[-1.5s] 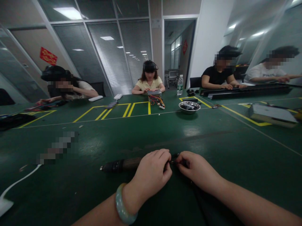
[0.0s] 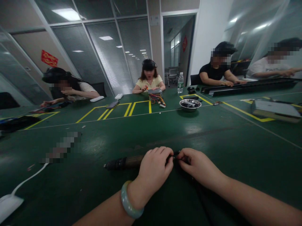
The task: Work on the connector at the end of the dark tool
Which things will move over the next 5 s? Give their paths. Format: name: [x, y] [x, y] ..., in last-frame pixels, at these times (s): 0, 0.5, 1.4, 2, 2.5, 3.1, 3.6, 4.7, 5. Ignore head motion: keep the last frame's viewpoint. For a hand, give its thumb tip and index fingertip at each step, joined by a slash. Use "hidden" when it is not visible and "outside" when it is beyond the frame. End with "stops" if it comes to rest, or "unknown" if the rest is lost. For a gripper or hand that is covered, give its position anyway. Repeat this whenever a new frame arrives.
right hand: [182, 162]/[179, 162] [179, 160]/[178, 161] [179, 160]/[175, 156] [179, 160]/[174, 156] [180, 161]/[181, 161] [179, 160]/[179, 162] stops

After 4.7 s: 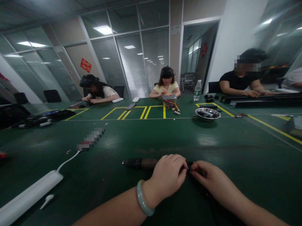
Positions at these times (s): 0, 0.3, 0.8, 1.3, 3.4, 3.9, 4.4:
left hand: [186, 171]/[187, 169] [186, 172]/[187, 169] [184, 171]/[187, 170] [184, 171]/[186, 169] [185, 170]/[183, 168] [186, 169]/[184, 164] [184, 170]/[183, 164]

